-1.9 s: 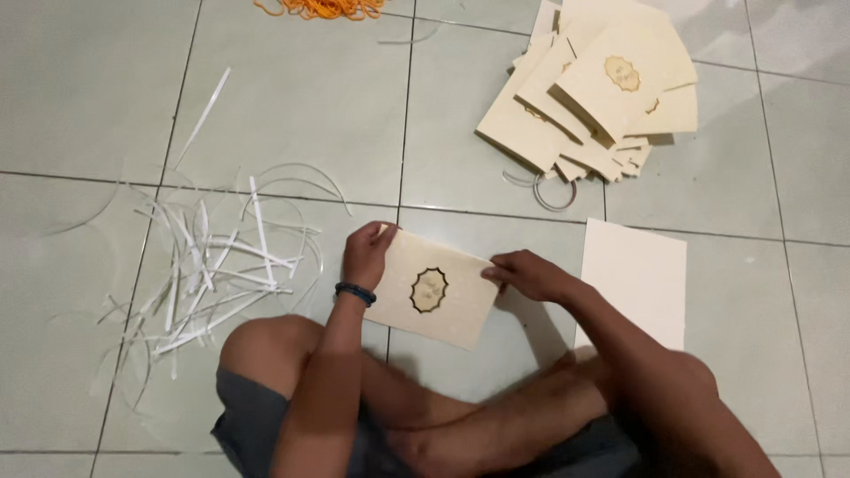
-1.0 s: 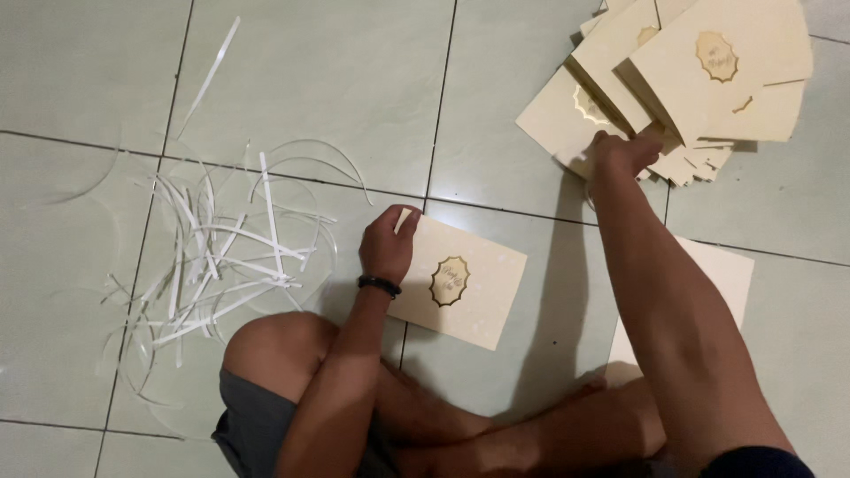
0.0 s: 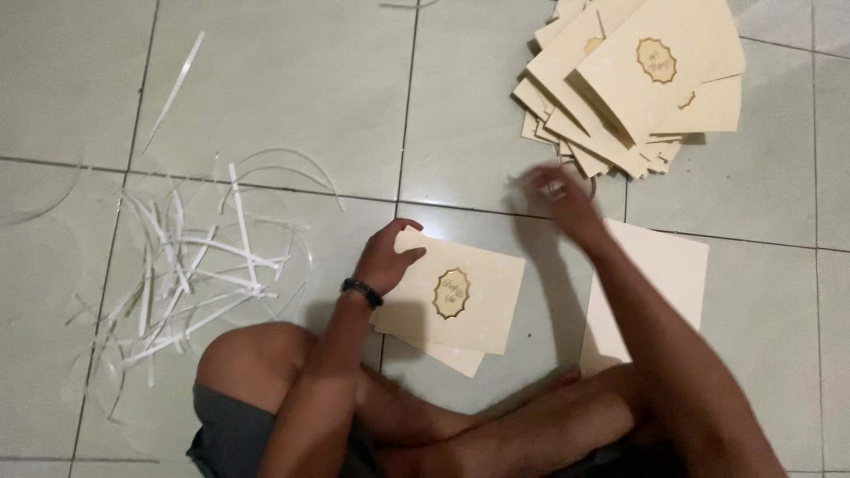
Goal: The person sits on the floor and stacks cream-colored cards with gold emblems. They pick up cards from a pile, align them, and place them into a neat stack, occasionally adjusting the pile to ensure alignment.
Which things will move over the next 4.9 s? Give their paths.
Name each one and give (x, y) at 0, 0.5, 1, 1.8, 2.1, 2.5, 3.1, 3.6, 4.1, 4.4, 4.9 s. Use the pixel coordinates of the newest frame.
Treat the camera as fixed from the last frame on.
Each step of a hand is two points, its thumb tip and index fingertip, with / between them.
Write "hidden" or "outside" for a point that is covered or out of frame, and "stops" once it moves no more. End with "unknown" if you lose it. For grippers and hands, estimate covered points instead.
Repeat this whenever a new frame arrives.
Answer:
stack of cream cards with gold emblems: (448, 299) (455, 290) (449, 287) (453, 284) (462, 320) (445, 328) (432, 348) (436, 335) (436, 332) (450, 319) (427, 356)
loose pile of cream cards: (634, 80) (637, 79) (596, 100) (537, 115) (513, 129) (500, 153) stops
cream card with gold emblem: (452, 292) (458, 285) (452, 282) (457, 277) (464, 313) (447, 320) (432, 350) (435, 334) hidden hidden hidden
small bunch of cream cards: hidden hidden (517, 165) (503, 208) (502, 252) (488, 255) (457, 263) (528, 218) (460, 312) (464, 323) hidden
left hand: (421, 251)/(420, 233) (419, 245)/(414, 226) (409, 239)/(399, 208) (415, 236)/(397, 199) (424, 271)/(411, 225) (401, 274)/(407, 246) (401, 290)/(400, 250) (396, 284)/(405, 257) (391, 264)/(401, 246) (403, 302)/(401, 242) (380, 362)/(370, 275)
right hand: (533, 185)/(531, 173) (632, 159)/(630, 149) (557, 182)/(550, 129) (592, 108)/(611, 58) (551, 146)/(559, 77) (495, 255)/(512, 205) (472, 261)/(486, 250) (551, 217)/(604, 186) (471, 319)/(506, 275) (500, 321)/(501, 292) (471, 386)/(457, 342)

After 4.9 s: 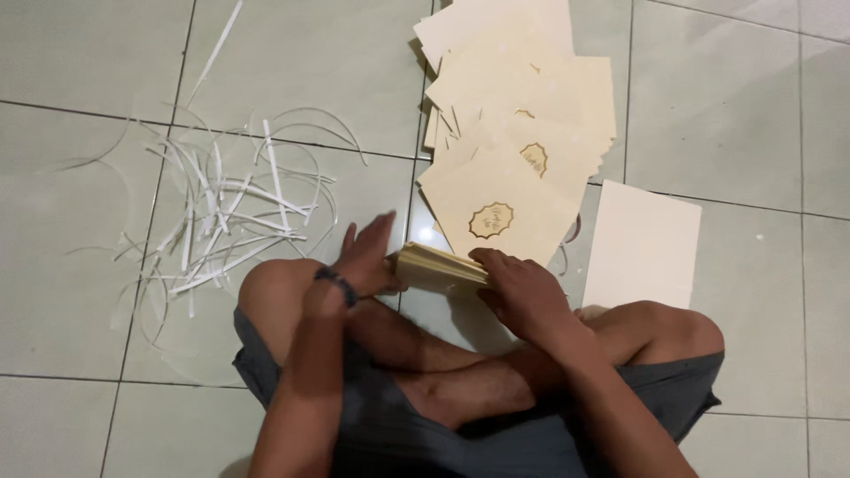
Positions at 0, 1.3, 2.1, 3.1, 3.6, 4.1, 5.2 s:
stack of cream cards with gold emblems: (449, 271) (458, 276) (453, 276) (465, 230) (484, 209) (472, 229) (457, 254)
left hand: (404, 287)/(394, 212) (420, 248)/(420, 215) (423, 244)/(422, 209) (431, 237)/(428, 217) (432, 226)/(424, 207) (427, 223)/(423, 192) (431, 197)/(423, 213)
right hand: (487, 296)/(476, 258) (523, 216)/(520, 210) (510, 232)/(534, 181) (495, 259)/(483, 197) (533, 241)/(571, 172) (516, 241)/(529, 206) (494, 233)/(489, 212)

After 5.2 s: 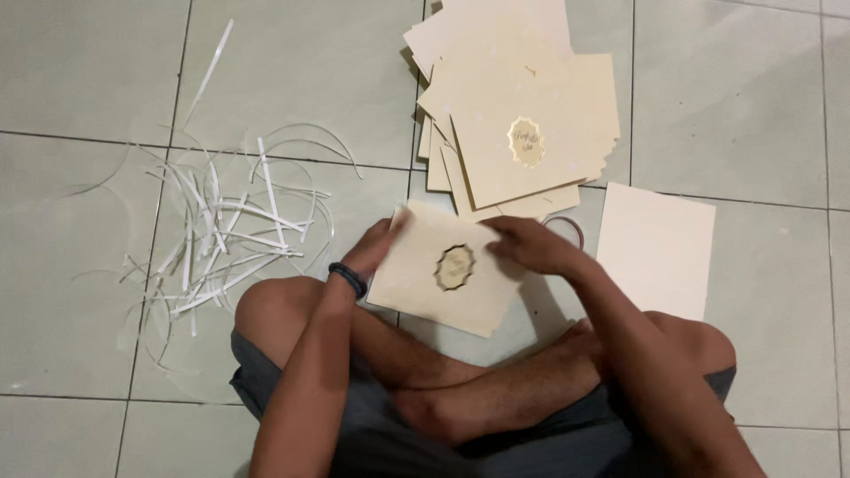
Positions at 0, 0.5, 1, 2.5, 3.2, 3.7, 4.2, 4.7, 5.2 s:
small bunch of cream cards: (526, 141) (524, 152) (608, 91) (499, 147) (520, 147) (526, 149) (514, 187) (517, 184) (453, 270)
left hand: (420, 213)/(417, 226) (413, 245)/(406, 226) (405, 245)/(408, 225) (410, 248)/(407, 226) (409, 245)/(406, 225) (410, 247)/(407, 227) (411, 248)/(408, 228) (405, 245)/(408, 226) (424, 243)/(408, 234)
right hand: (488, 247)/(483, 224) (526, 171)/(518, 100) (643, 89)/(660, 97) (525, 135)/(561, 61) (545, 132)/(550, 110) (546, 129)/(561, 109) (538, 178)/(553, 153) (561, 186)/(587, 184) (475, 271)/(472, 223)

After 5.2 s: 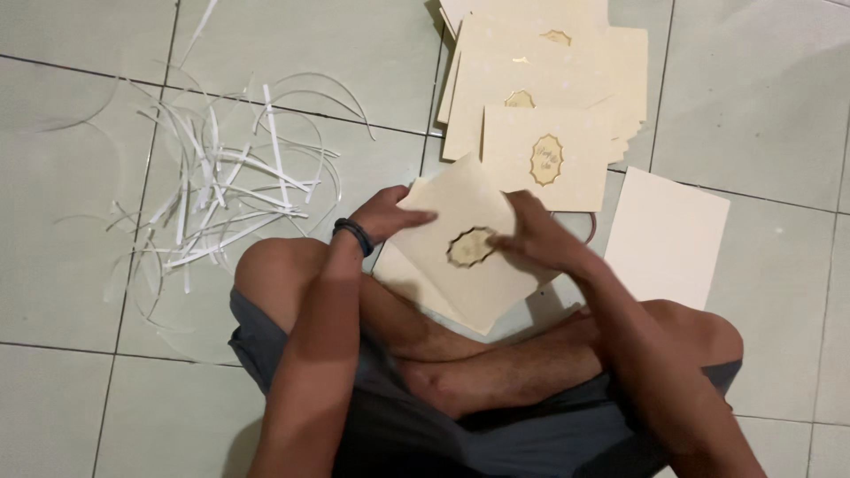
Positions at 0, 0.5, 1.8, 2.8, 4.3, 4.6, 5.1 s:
stack of cream cards with gold emblems: (458, 255) (482, 226) (510, 210) (458, 231) (455, 239) (452, 245) (451, 253)
small bunch of cream cards: (470, 247) (488, 239) hidden hidden hidden hidden hidden
small bunch of cream cards: (546, 159) (546, 159) (546, 159) (548, 157) (546, 85) (544, 176) (447, 257)
left hand: (441, 216)/(422, 206) (437, 228)/(439, 212) (444, 221)/(441, 197) (421, 211)/(406, 190) (421, 209)/(415, 191) (415, 212)/(422, 193) (442, 218)/(421, 193)
right hand: (492, 249)/(492, 200) (527, 253)/(533, 224) (561, 240)/(579, 195) (555, 170)/(571, 106) (571, 77)/(590, 29) (573, 152)/(566, 140) (485, 188)/(503, 145)

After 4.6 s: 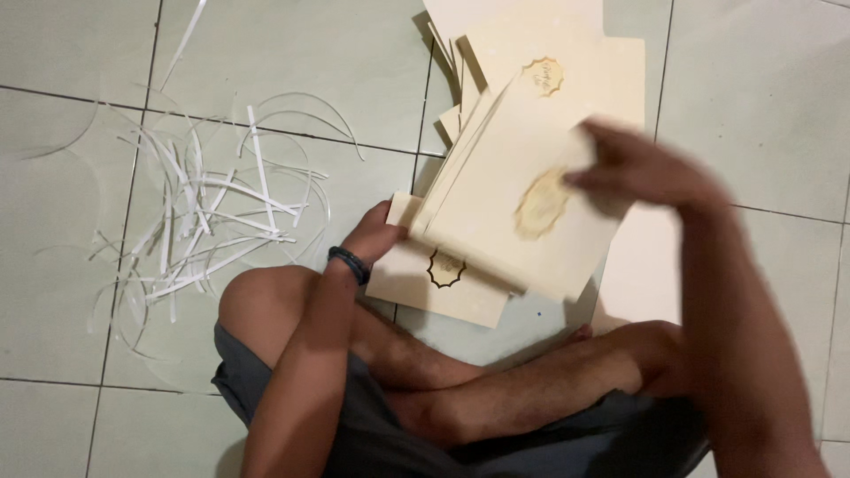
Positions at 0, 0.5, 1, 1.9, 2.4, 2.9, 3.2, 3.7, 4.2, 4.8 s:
stack of cream cards with gold emblems: (445, 267) (444, 274) (445, 270) (446, 271) (444, 271) (445, 272) (444, 271) (433, 285) (468, 271) (481, 223)
small bunch of cream cards: (537, 202) (440, 280) (441, 274) (442, 275) (442, 275) (442, 277) (441, 277) (436, 286) hidden hidden
small bunch of cream cards: (542, 77) (542, 77) (533, 103) (543, 126) (568, 121) (598, 115) (592, 119) (526, 251) (473, 284) hidden
left hand: (405, 234)/(413, 213) (433, 240)/(412, 212) (427, 235)/(419, 211) (427, 236)/(421, 214) (426, 237)/(421, 212) (427, 236)/(422, 212) (429, 236)/(425, 212) (437, 214)/(430, 206) (442, 238)/(431, 209) (439, 234)/(428, 208)
right hand: (567, 178)/(560, 163) (478, 207)/(496, 161) (554, 138)/(551, 102) (550, 112)/(574, 89) (579, 104)/(597, 83) (619, 121)/(653, 101) (620, 127)/(634, 79) (531, 235)/(522, 200) (491, 271)/(499, 210) (519, 262)/(516, 189)

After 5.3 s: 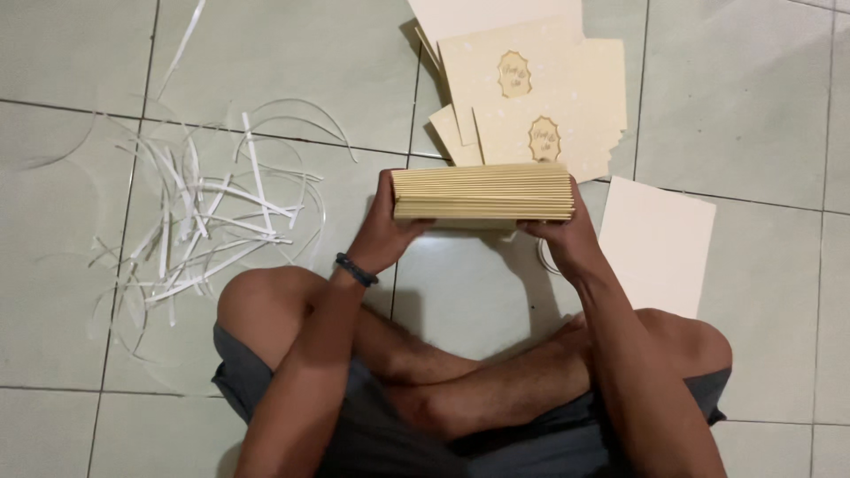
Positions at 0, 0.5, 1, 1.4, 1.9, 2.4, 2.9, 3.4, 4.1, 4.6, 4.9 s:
left hand: (431, 221)/(415, 180) (414, 184)/(401, 146) (428, 241)/(411, 173) (436, 221)/(414, 193) (435, 229)/(421, 201) (442, 230)/(426, 189) (439, 229)/(422, 187) (436, 238)/(421, 180) (435, 242)/(420, 181) (434, 245)/(422, 188) (434, 247)/(422, 190)
right hand: (518, 230)/(547, 172) (508, 228)/(532, 177) (511, 232)/(525, 191) (509, 235)/(525, 190) (539, 228)/(544, 166) (442, 267)/(452, 183) (471, 238)/(464, 230) (470, 247)/(466, 239) (484, 235)/(479, 226) (520, 234)/(510, 223) (525, 228)/(527, 227)

